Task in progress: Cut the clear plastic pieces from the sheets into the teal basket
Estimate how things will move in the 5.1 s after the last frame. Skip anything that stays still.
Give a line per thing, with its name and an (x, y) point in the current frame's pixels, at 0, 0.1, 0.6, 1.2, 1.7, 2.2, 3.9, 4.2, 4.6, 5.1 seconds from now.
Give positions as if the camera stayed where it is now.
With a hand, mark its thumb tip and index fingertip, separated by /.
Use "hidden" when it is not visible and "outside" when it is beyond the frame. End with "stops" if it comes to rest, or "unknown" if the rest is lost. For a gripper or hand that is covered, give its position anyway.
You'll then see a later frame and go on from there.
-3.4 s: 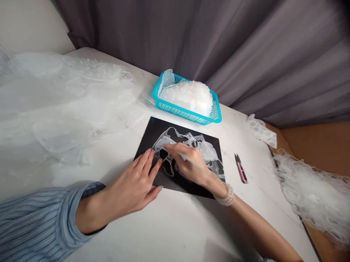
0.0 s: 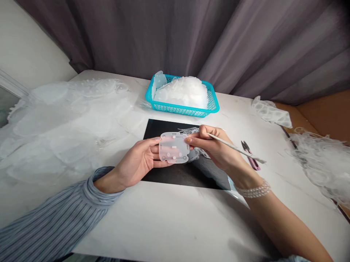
craft knife with white wrapped handle: (235, 148) (236, 148) (224, 177) (236, 157) (224, 157) (195, 94) hidden (217, 148) (223, 150) (225, 148)
clear plastic sheet with stringy webbing: (196, 146) (196, 146) (196, 146) (196, 146) (196, 146) (196, 146) (136, 134) (179, 171) (184, 169) (172, 166)
clear square plastic piece: (174, 148) (174, 147) (167, 146) (169, 148) (170, 148) hidden hidden hidden hidden hidden
clear square plastic piece: hidden hidden hidden hidden hidden hidden hidden (200, 147) (199, 145) (191, 151)
left hand: (161, 138)/(174, 138) (160, 138)/(174, 139) (161, 141)/(163, 124) (161, 142)/(164, 123) (163, 141)/(163, 124) (160, 142)/(162, 130) (164, 18)/(178, 5) (200, 137)/(198, 132) (176, 162)/(191, 152) (190, 181)/(207, 162)
right hand: (187, 137)/(211, 140) (188, 136)/(212, 140) (187, 156)/(209, 163) (195, 137)/(212, 145) (180, 148)/(201, 150) (200, 86)/(197, 91) unknown

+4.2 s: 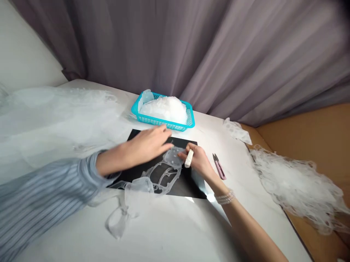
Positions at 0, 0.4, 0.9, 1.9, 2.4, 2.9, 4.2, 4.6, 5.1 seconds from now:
craft knife with white wrapped handle: (189, 158) (196, 160) (194, 158) (190, 158) (181, 167) (188, 183) (167, 188) (188, 144) (178, 174)
clear plastic sheet with stringy webbing: (153, 178) (160, 178) (148, 173) (159, 172) (157, 171) (157, 171) (160, 165) (163, 166) (156, 167)
clear square plastic piece: (175, 156) (176, 156) (167, 160) (162, 155) (162, 154) (162, 156) (162, 151) (164, 147) (161, 150)
left hand: (173, 147)/(173, 143) (154, 170)/(169, 162) (163, 188)/(180, 171) (163, 190)/(160, 164) (161, 190)/(158, 166) (160, 188)/(158, 165) (161, 188)/(156, 167) (161, 187)/(159, 163) (161, 187)/(159, 166)
right hand: (179, 152)/(192, 154) (190, 152)/(200, 155) (178, 152)/(189, 151) (169, 156)/(164, 155) (161, 162)/(155, 163) (167, 169)/(161, 169) (158, 166)/(150, 161) (173, 144)/(169, 143) (162, 165)/(153, 160)

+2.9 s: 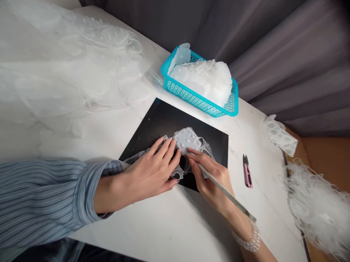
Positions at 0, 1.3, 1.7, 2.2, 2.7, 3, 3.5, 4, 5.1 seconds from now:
craft knife with white wrapped handle: (221, 188) (189, 181) (231, 137) (209, 172) (220, 157) (220, 154) (254, 147) (225, 156) (248, 172)
clear plastic sheet with stringy webbing: (178, 156) (181, 150) (186, 153) (177, 152) (180, 155) (181, 156) (182, 154) (179, 160) (178, 166)
clear square plastic piece: (187, 140) (188, 135) (193, 131) (188, 134) (189, 134) (189, 134) (189, 144) (192, 144) (220, 156)
left hand: (178, 177)/(180, 149) (178, 175)/(175, 150) (178, 175)/(180, 147) (179, 176)/(180, 151) (180, 176)/(185, 150) (180, 177)/(184, 152) (181, 186)/(184, 161) (184, 144)/(180, 138) unknown
right hand: (193, 160)/(185, 158) (182, 152)/(172, 143) (209, 131)/(200, 127) (187, 153)/(177, 144) (192, 146)/(184, 139) (192, 143)/(184, 138) (224, 133)/(209, 129) (205, 139)/(210, 145) (231, 151)/(242, 160)

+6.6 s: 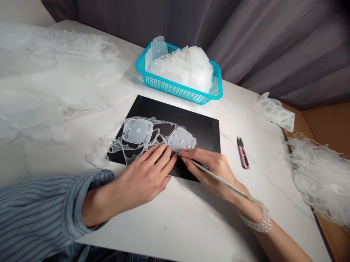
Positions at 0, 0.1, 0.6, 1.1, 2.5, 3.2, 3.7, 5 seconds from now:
craft knife with white wrapped handle: (216, 177) (215, 179) (223, 190) (217, 188) (210, 184) (200, 202) (278, 125) (324, 166)
clear plastic sheet with stringy webbing: (148, 138) (148, 139) (149, 138) (149, 139) (150, 138) (148, 138) (161, 136) (173, 119)
clear square plastic piece: (182, 140) (182, 141) (182, 142) (181, 141) (181, 140) (181, 139) (223, 121) (171, 147)
left hand: (170, 176)/(176, 154) (170, 176)/(175, 153) (168, 175)/(175, 153) (169, 174)/(176, 153) (169, 176)/(178, 157) (173, 178)/(176, 161) (167, 179)/(181, 155) (169, 127)/(191, 127)
right hand: (186, 161)/(179, 155) (186, 161)/(178, 156) (191, 165)/(184, 164) (189, 163)/(181, 163) (186, 162)/(178, 160) (182, 164)/(175, 158) (246, 118)/(241, 116) (347, 114)/(215, 143)

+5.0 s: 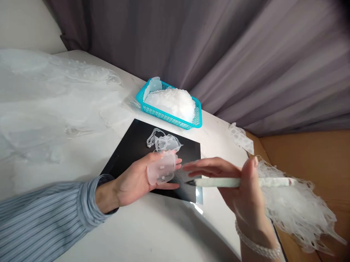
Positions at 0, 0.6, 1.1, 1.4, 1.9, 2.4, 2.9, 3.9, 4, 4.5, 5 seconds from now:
craft knife with white wrapped handle: (241, 182) (217, 191) (214, 201) (222, 194) (197, 161) (191, 170) (198, 160) (200, 159) (200, 159) (197, 163) (198, 174)
clear square plastic piece: (162, 168) (158, 163) (159, 162) (160, 162) (160, 164) (160, 165) (161, 169) (157, 157) (157, 159) (156, 166) (159, 167)
left hand: (162, 152)/(178, 151) (170, 156)/(170, 150) (172, 160)/(172, 151) (172, 160)/(171, 149) (173, 163)/(171, 149) (175, 164)/(168, 143) (175, 168)/(171, 148) (164, 148)/(160, 135) (166, 151)/(162, 141) (168, 156)/(158, 148) (174, 176)/(167, 151)
right hand: (248, 156)/(193, 167) (188, 166)/(181, 174) (183, 169)/(178, 175) (200, 163)/(186, 174) (176, 164)/(173, 169) (178, 168)/(174, 172) (176, 165)/(174, 169) (179, 159)/(173, 162) (174, 162)/(172, 166) (172, 169)/(170, 175) (175, 173)/(173, 181)

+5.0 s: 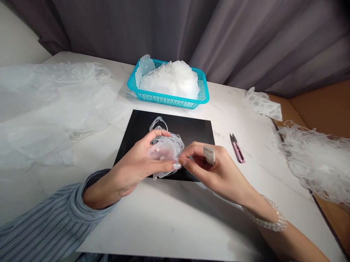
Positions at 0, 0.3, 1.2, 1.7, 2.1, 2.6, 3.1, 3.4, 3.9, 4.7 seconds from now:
craft knife with white wrapped handle: (209, 156) (209, 168) (205, 152) (210, 145) (194, 139) (218, 144) (219, 135) (223, 131) (224, 131) (237, 132)
clear square plastic piece: (164, 155) (163, 157) (163, 159) (165, 160) (171, 169) (166, 164) (172, 155) (175, 151) (177, 149) (173, 143)
left hand: (180, 162)/(171, 136) (179, 163)/(174, 133) (179, 168)/(176, 139) (179, 165)/(176, 162) (178, 164)/(184, 168) (177, 158)/(178, 156) (166, 142)/(171, 147) (157, 132)/(168, 142) (158, 135)/(168, 142) (167, 147)/(176, 134)
right hand: (182, 158)/(181, 167) (187, 166)/(182, 171) (180, 162)/(182, 168) (182, 158)/(184, 164) (191, 147)/(190, 151) (179, 162)/(183, 162) (188, 147)/(189, 149) (192, 143)/(193, 147) (192, 142)/(197, 146) (203, 130)/(200, 140)

